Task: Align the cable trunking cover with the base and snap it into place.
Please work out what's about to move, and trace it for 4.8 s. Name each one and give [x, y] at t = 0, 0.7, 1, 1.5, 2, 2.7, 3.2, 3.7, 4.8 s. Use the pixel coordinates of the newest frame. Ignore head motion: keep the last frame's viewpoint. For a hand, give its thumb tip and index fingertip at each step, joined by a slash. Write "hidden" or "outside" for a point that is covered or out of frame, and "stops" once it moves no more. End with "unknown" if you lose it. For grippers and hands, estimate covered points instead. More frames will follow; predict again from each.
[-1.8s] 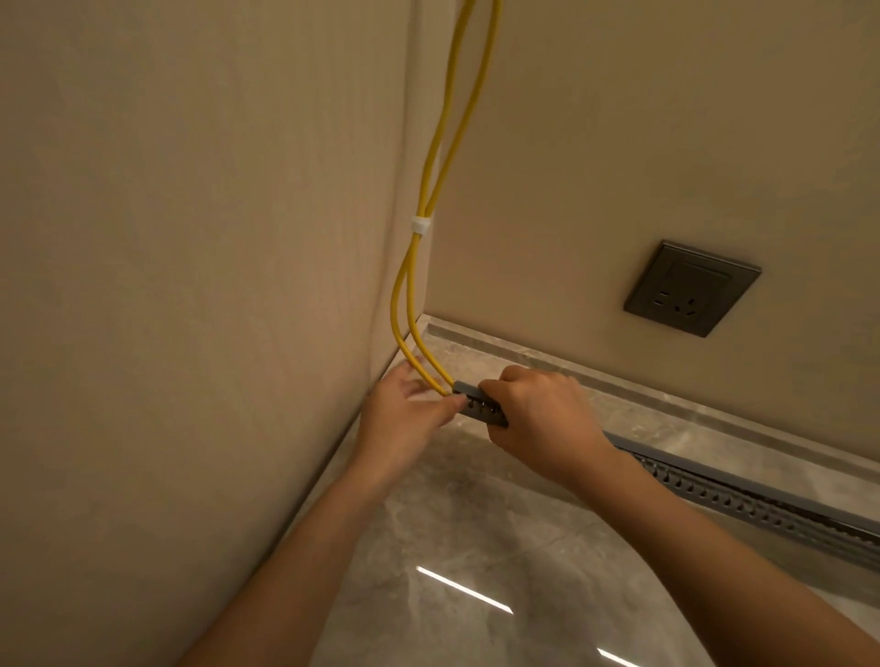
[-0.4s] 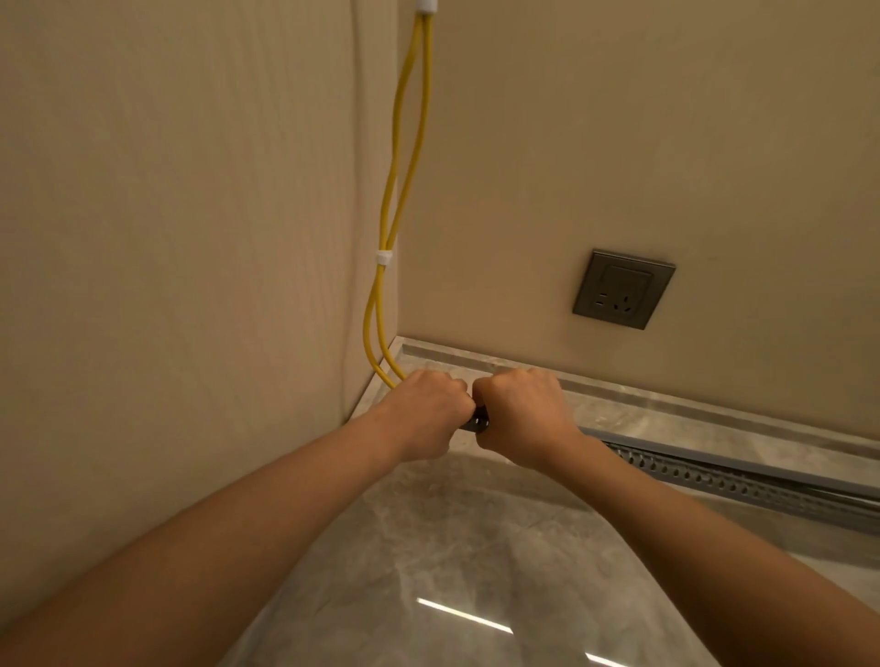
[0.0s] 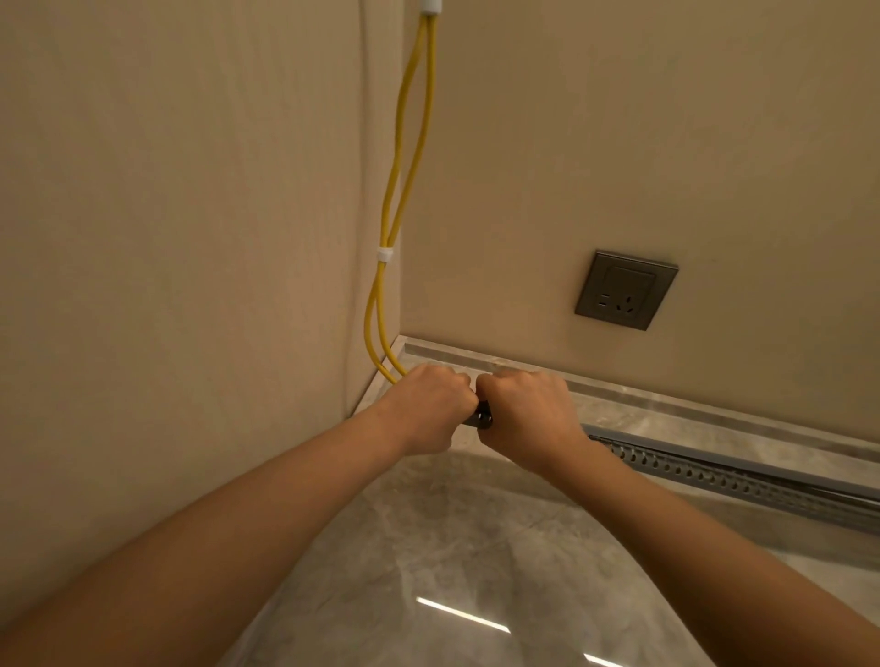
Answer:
grey trunking cover: [701, 457] [706, 450] [710, 455] [706, 457] [719, 456] [715, 451] [714, 456] [723, 458] [741, 465]
grey slotted trunking base: [698, 476] [703, 469] [707, 474] [703, 477] [716, 474] [714, 466] [715, 474] [724, 476] [740, 484]
left hand: [460, 403]/[462, 400] [464, 394]/[470, 397] [465, 403]/[471, 407] [465, 399]/[461, 400] [468, 399]/[462, 393] [531, 414]/[529, 401] [530, 426]/[521, 407] [540, 425]/[534, 414] [563, 439]/[542, 418]
right hand: [486, 404]/[484, 403] [494, 397]/[480, 396] [490, 402]/[480, 405] [490, 408]/[489, 404] [550, 423]/[546, 413] [536, 425]/[537, 413] [562, 434]/[557, 422] [562, 431]/[553, 419] [588, 455]/[588, 430]

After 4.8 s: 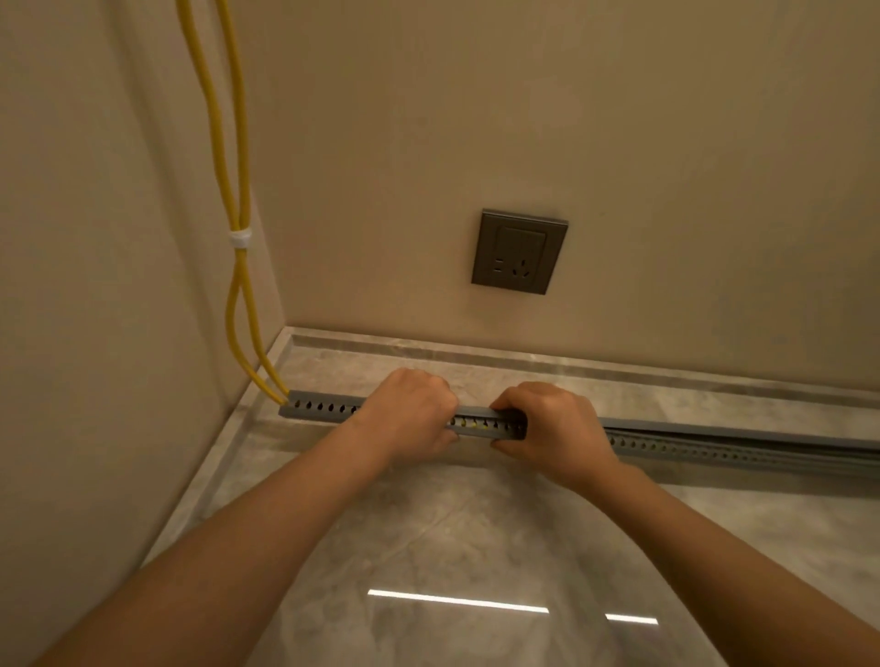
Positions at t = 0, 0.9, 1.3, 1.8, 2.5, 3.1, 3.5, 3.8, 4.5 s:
grey trunking cover: [639, 426] [632, 432] [657, 440] [675, 444] [681, 444] [689, 445] [673, 438] [664, 431] [686, 447]
grey slotted trunking base: [639, 446] [638, 448] [655, 456] [677, 462] [684, 461] [688, 460] [672, 451] [663, 446] [688, 463]
left hand: [465, 423]/[444, 402] [475, 419]/[480, 406] [484, 429]/[477, 415] [482, 440]/[476, 423] [539, 435]/[526, 414] [541, 439]/[523, 422] [537, 431]/[518, 410] [529, 422]/[516, 413] [598, 441]/[582, 422]
right hand: [493, 436]/[492, 408] [495, 433]/[495, 414] [508, 443]/[498, 415] [541, 450]/[536, 420] [544, 448]/[537, 424] [601, 457]/[594, 424] [609, 439]/[599, 418] [604, 435]/[591, 413] [621, 461]/[622, 448]

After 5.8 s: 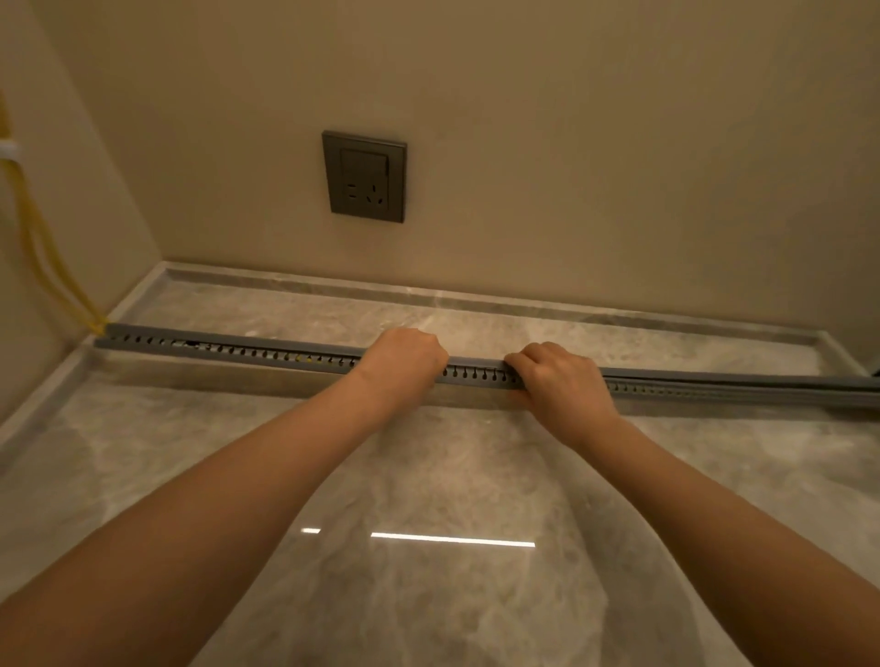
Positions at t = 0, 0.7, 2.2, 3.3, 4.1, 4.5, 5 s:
grey trunking cover: [495, 364] [533, 369] [543, 361] [569, 371] [565, 362] [574, 365] [602, 365]
grey slotted trunking base: [495, 378] [533, 382] [544, 373] [572, 384] [567, 375] [575, 377] [603, 378]
left hand: [425, 362]/[420, 364] [488, 364]/[485, 359] [484, 357]/[490, 351] [556, 375]/[543, 368] [544, 361]/[540, 365] [550, 366]/[539, 363] [606, 377]/[607, 352]
right hand: [513, 374]/[506, 356] [504, 374]/[505, 361] [562, 369]/[553, 354] [586, 384]/[572, 364] [633, 373]/[624, 361] stops

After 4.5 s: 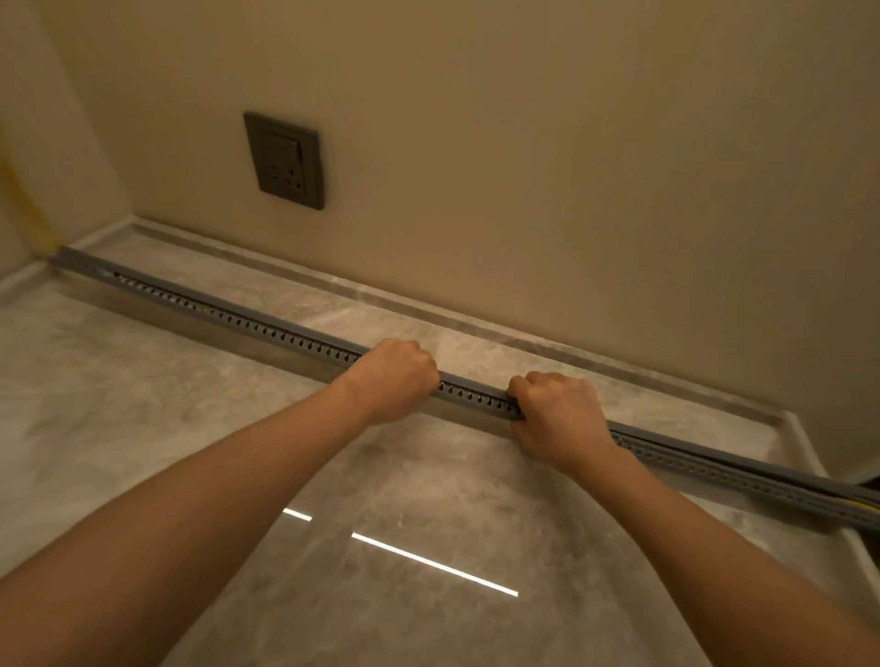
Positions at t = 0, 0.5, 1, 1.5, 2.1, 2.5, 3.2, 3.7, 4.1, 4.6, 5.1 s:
grey trunking cover: [454, 381] [481, 387] [483, 390] [482, 393] [482, 389] [490, 385] stops
grey slotted trunking base: [451, 393] [479, 400] [480, 403] [479, 405] [479, 401] [490, 400] stops
left hand: [425, 376]/[422, 372] [478, 399]/[493, 375] [488, 389]/[492, 386] [491, 397]/[490, 395] [491, 393]/[488, 395] [488, 408]/[500, 381] [526, 405]/[525, 391] [528, 405]/[520, 394] stops
right hand: [514, 402]/[511, 394] [517, 402]/[512, 389] [519, 404]/[513, 392] [527, 414]/[522, 398] [553, 421]/[554, 407] [561, 425]/[563, 408] [555, 413]/[560, 398] [553, 390]/[562, 413] [552, 392]/[559, 412] [553, 409]/[558, 415] [564, 419]/[566, 409]

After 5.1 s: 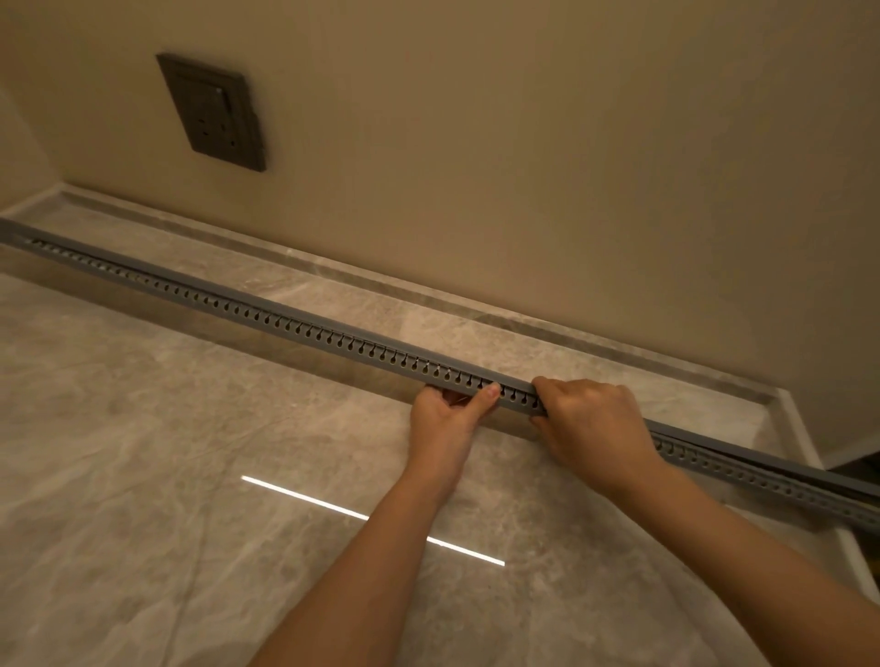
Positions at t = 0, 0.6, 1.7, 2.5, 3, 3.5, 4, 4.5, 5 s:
grey trunking cover: [454, 364] [459, 372] [471, 384] [470, 387] [502, 398] [497, 395] [492, 391] stops
grey slotted trunking base: [451, 378] [456, 387] [467, 402] [465, 406] [498, 416] [494, 414] [489, 410] stops
left hand: [495, 387]/[487, 380] [512, 372]/[514, 415] [530, 391]/[534, 424] [559, 408]/[555, 431] [559, 411]/[545, 416] [568, 434]/[562, 421] [566, 438]/[549, 422] [570, 436]/[554, 421] [570, 434]/[553, 429]
right hand: [532, 404]/[535, 393] [539, 419]/[541, 391] [603, 406]/[550, 439] [587, 419]/[552, 449] [627, 456]/[628, 420] [591, 439]/[588, 416] [593, 442]/[589, 421] [595, 442]/[591, 421] [621, 478]/[622, 456]

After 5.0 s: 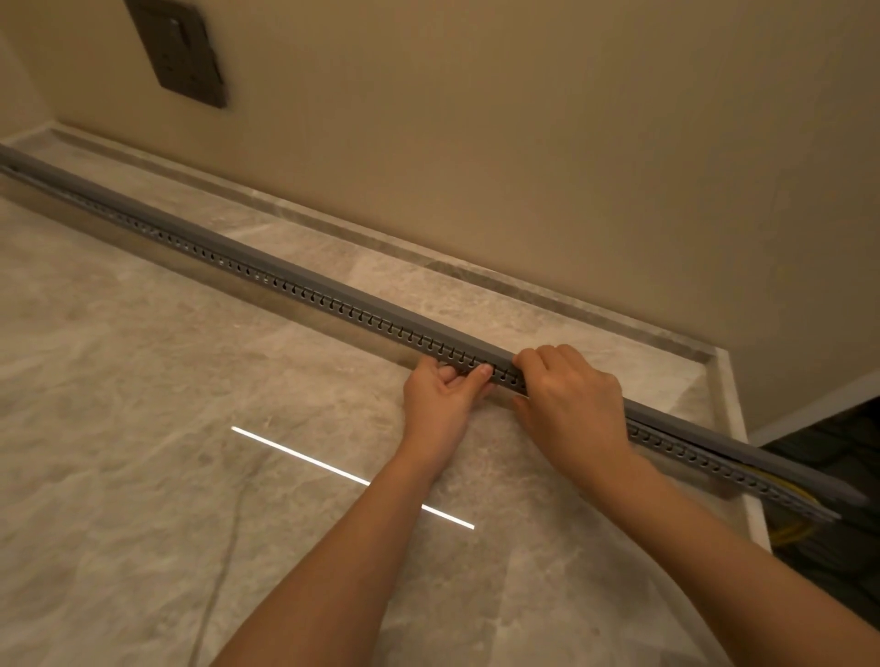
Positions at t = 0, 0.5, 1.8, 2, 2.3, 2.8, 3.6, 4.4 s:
grey trunking cover: [413, 322] [410, 319] [426, 333] [427, 334] [426, 337] [434, 344] [450, 351] [480, 367]
grey slotted trunking base: [408, 340] [406, 336] [420, 348] [421, 350] [420, 352] [428, 359] [443, 364] [475, 383]
left hand: [488, 367]/[471, 360] [487, 367]/[474, 357] [502, 357]/[510, 373] [502, 356]/[512, 374] [500, 360]/[506, 376] [542, 383]/[539, 397] [538, 375]/[530, 388] [624, 413]/[610, 422]
right hand: [532, 410]/[531, 387] [545, 400]/[537, 386] [550, 361]/[568, 396] [556, 389]/[562, 388] [551, 390]/[556, 386] [549, 374]/[561, 397] [636, 419]/[635, 422] [623, 396]/[641, 435]

